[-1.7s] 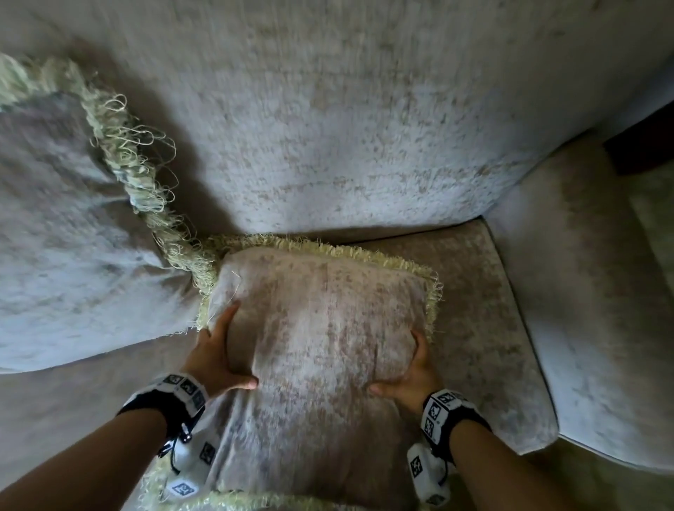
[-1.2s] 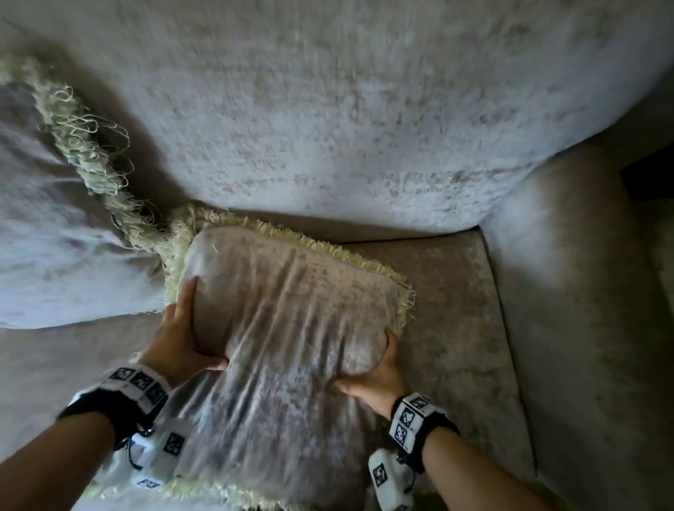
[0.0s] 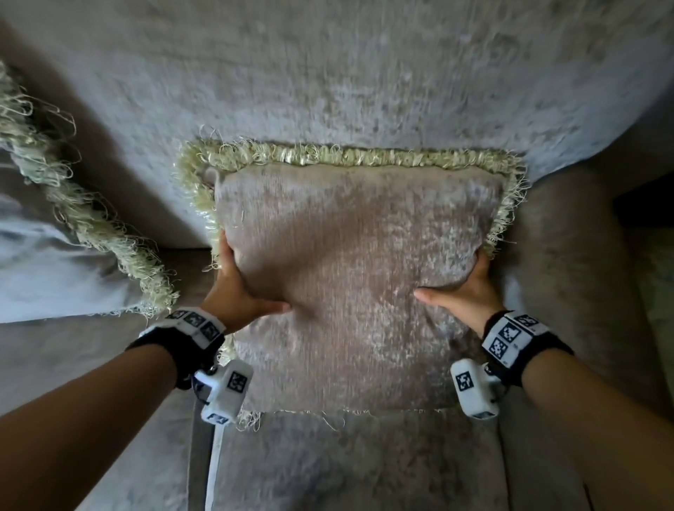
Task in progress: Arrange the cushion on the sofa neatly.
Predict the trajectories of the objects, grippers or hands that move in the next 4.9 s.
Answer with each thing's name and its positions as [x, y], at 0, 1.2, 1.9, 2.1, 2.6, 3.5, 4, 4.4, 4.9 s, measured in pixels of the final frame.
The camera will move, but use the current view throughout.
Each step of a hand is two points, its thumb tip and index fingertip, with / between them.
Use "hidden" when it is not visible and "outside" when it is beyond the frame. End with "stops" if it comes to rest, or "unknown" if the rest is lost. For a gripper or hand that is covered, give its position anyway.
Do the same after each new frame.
fringed mauve velvet cushion: [356, 282] [355, 200] [351, 197] [352, 196] [341, 195] [327, 205] [373, 144] [371, 167] [375, 163]
left hand: [292, 307]/[223, 227] [276, 248]/[262, 225] [271, 269]/[216, 201] [276, 263]/[213, 192] [225, 291]/[196, 247] [279, 287]/[261, 249] [224, 233]/[222, 160] [254, 229]/[231, 175] [292, 243]/[255, 123]
right hand: [413, 296]/[469, 243] [423, 235]/[508, 222] [434, 237]/[512, 180] [433, 230]/[507, 176] [450, 202]/[487, 130] [426, 187]/[436, 127] [508, 196]/[561, 131] [481, 194]/[526, 146] [448, 209]/[516, 97]

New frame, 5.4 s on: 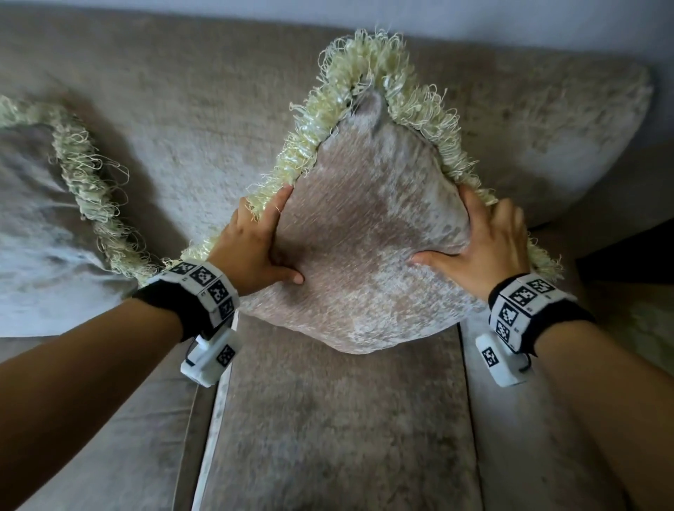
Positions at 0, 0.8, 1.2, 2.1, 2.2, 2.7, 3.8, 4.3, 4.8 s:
fringed mauve velvet cushion: [363, 232] [377, 218] [364, 254] stops
fringed mauve velvet cushion: [53, 227] [53, 227] [53, 227] [53, 227] [53, 227] [53, 227] [60, 244] [103, 260] [35, 210]
left hand: [307, 281]/[283, 180] [321, 259]/[292, 160] [260, 257]/[277, 178] outside/[0, 195] outside outside outside outside outside
right hand: [415, 258]/[465, 188] [423, 234]/[478, 168] [472, 247]/[510, 166] [435, 215]/[441, 165] [371, 212]/[379, 164] outside/[13, 135] outside outside outside

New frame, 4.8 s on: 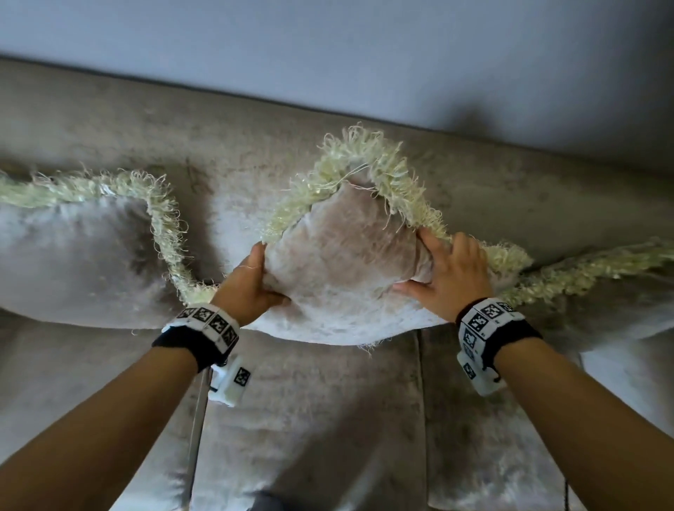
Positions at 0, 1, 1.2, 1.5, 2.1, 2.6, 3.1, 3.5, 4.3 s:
fringed mauve velvet cushion: [348, 258] [338, 253] [341, 256] [341, 253] [339, 259] [340, 258] [337, 264] [339, 271] [339, 271]
left hand: [289, 303]/[270, 256] [293, 275]/[278, 219] [305, 278]/[291, 230] [323, 283]/[315, 205] [322, 298]/[313, 210] [315, 281]/[317, 206] [311, 283]/[321, 213] [297, 282]/[294, 246] [53, 353]/[61, 336]
right hand: [394, 286]/[423, 231] [383, 289]/[417, 235] [389, 283]/[421, 233] [373, 275]/[407, 225] [394, 286]/[419, 232] [376, 274]/[414, 231] [377, 278]/[408, 235] [435, 290]/[438, 248] [382, 305]/[381, 287]

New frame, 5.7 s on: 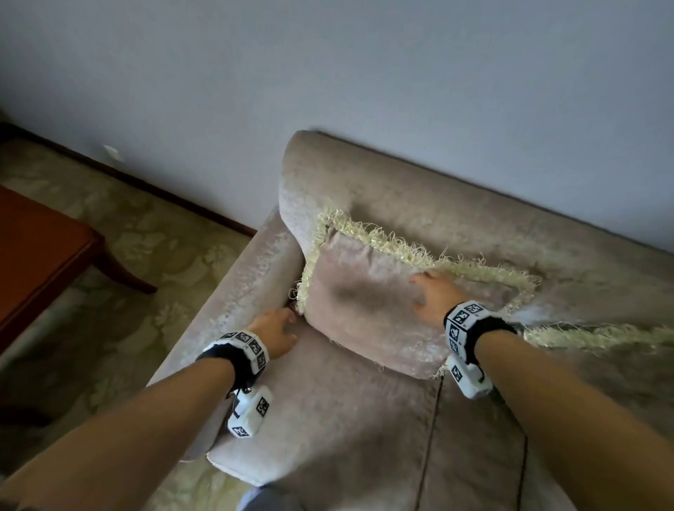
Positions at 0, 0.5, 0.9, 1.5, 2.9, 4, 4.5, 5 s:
fringed mauve velvet cushion: [390, 300] [385, 295] [387, 303] [400, 278] [375, 293] [381, 275] [386, 279] [391, 280]
left hand: [297, 338]/[294, 322] [327, 314]/[323, 262] [337, 313]/[331, 271] [347, 276]/[372, 225] [334, 302]/[347, 254] [333, 294]/[338, 239] [345, 295]/[381, 268] [364, 280]/[402, 260]
right hand: [412, 306]/[409, 280] [392, 309]/[405, 257] [398, 315]/[410, 275] [441, 304]/[465, 277] [401, 330]/[425, 291] [403, 313]/[432, 270] [411, 322]/[407, 281] [423, 302]/[424, 264]

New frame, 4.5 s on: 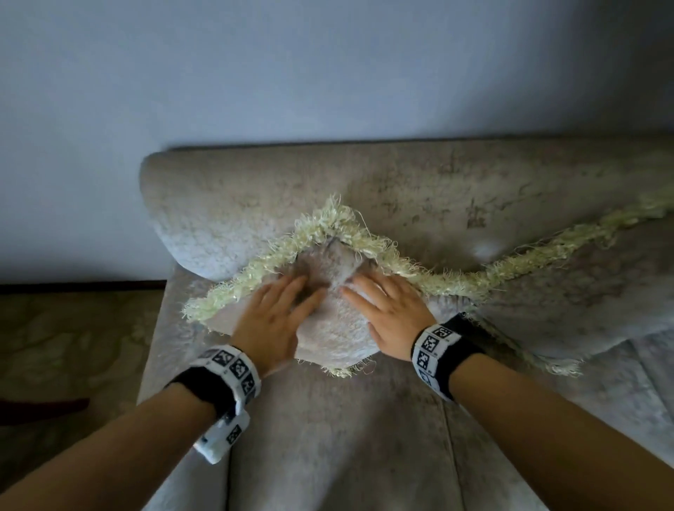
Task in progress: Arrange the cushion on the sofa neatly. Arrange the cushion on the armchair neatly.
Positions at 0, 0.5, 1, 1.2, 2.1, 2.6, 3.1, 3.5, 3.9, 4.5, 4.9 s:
fringed mauve velvet cushion: [326, 295] [329, 301] [319, 327] [319, 327] [319, 327] hidden hidden hidden hidden hidden hidden
left hand: [288, 337]/[314, 287] [298, 315]/[331, 270] [241, 238]/[249, 209] [173, 254]/[180, 220] unknown
right hand: [374, 330]/[350, 287] [375, 310]/[358, 264] [441, 248]/[441, 208] [439, 220]/[435, 176] unknown

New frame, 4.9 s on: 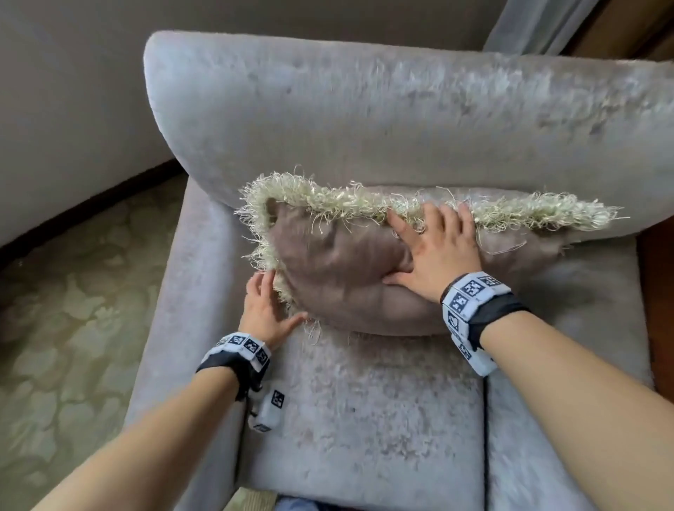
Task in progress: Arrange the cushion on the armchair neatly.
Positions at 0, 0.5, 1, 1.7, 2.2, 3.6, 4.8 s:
fringed taupe cushion: [390, 266] [390, 263] [398, 240] [390, 262] [389, 263] [407, 233] [408, 236]
left hand: [310, 318]/[274, 274] [322, 293]/[312, 288] [307, 293]/[302, 236] [321, 282]/[319, 223] [331, 291]/[328, 236] [338, 282]/[330, 215] [356, 247]/[344, 199]
right hand: [379, 281]/[388, 212] [375, 276]/[387, 214] [452, 284]/[509, 209] [453, 294]/[496, 231] [425, 303]/[468, 251] [454, 285]/[511, 236] [477, 269]/[509, 229]

